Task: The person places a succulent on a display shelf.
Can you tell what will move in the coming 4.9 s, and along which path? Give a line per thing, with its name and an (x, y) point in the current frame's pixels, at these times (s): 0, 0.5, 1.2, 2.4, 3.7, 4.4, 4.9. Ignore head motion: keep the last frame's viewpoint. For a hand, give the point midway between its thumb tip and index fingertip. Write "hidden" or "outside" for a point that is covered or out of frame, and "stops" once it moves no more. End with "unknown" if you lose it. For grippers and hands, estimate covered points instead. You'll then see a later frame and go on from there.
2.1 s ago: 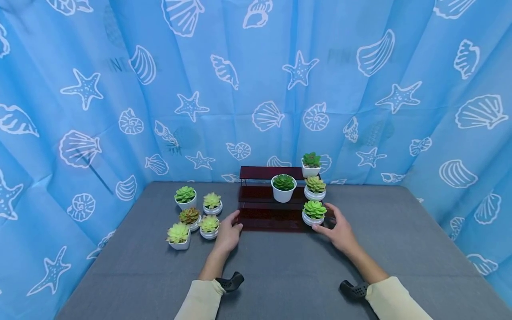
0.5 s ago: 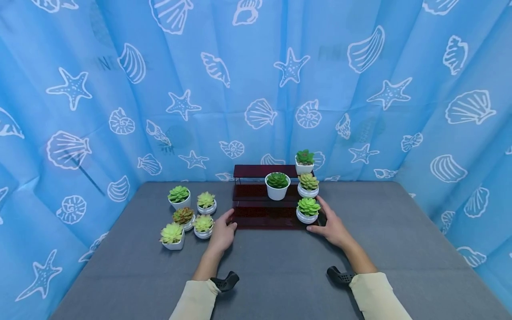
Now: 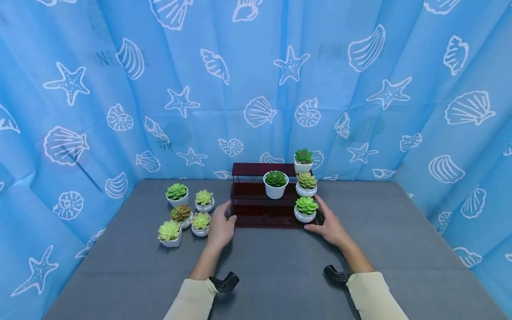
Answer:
pale green succulent in square white pot: (170, 234) (170, 234) hidden (170, 234) (164, 231) (178, 216) (204, 212)
left hand: (238, 209) (231, 211) (188, 212) (176, 228) (166, 231) (180, 213) (208, 212)

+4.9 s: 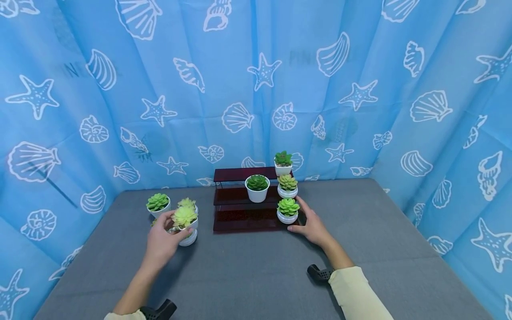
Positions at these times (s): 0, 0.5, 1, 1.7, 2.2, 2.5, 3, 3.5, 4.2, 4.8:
pale green succulent in square white pot: (186, 220) (214, 217) (234, 219) (244, 216) (251, 215) (253, 215) (256, 214) stops
left hand: (189, 220) (218, 218) (237, 218) (247, 216) (253, 217) (254, 218) (257, 217) (259, 218) (234, 211) (199, 223)

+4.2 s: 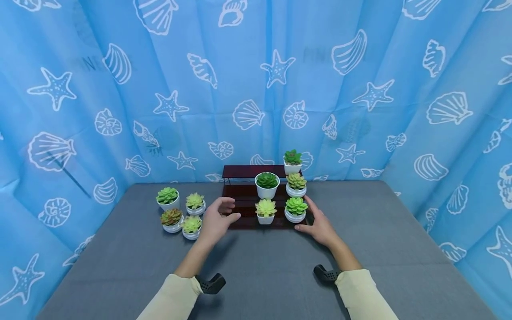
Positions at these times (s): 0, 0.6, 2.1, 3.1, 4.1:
pale green succulent in round ribbed pot: (192, 228) (192, 228) (194, 229) (199, 228) (227, 214)
left hand: (242, 208) (207, 219) (193, 231) (203, 227) (232, 213)

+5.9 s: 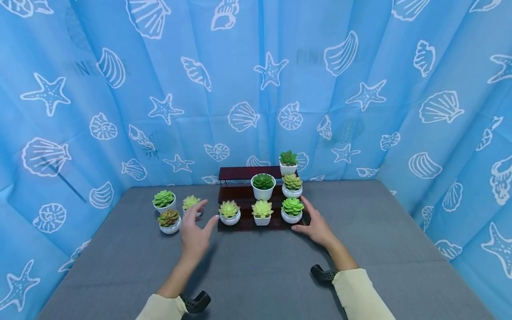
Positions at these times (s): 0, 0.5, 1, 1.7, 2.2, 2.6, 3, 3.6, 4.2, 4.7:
reddish-brown succulent in round white pot: (170, 221) (170, 221) (170, 221) (169, 221) (169, 221) (169, 221) (169, 223) (174, 218) (186, 199) (198, 191)
left hand: (217, 208) (190, 212) (167, 217) (170, 221) (173, 221) (175, 221) (173, 222) (178, 216) (190, 198) (203, 189)

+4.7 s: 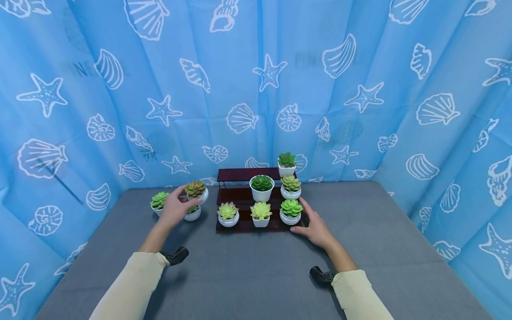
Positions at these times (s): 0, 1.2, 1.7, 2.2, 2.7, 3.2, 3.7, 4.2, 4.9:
reddish-brown succulent in round white pot: (197, 193) (212, 189) (223, 189) (230, 189) stops
left hand: (201, 191) (216, 188) (226, 190) (230, 190) (226, 191) (212, 203) (197, 211) (188, 213) (190, 212)

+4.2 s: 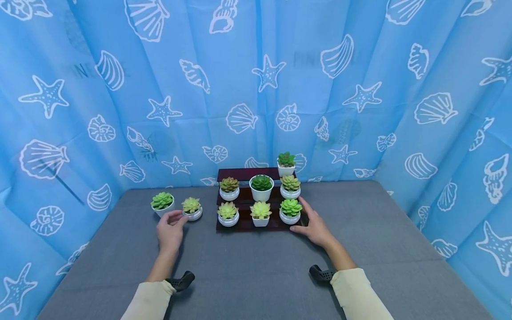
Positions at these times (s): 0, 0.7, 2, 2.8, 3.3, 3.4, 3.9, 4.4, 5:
small pale succulent in round white pot: (192, 209) (192, 208) (194, 203) (201, 180) (205, 176) (205, 176) (211, 172) (215, 169) (220, 168)
left hand: (188, 213) (190, 212) (196, 202) (204, 179) (208, 176) (209, 176) (213, 171) (216, 169) (222, 168)

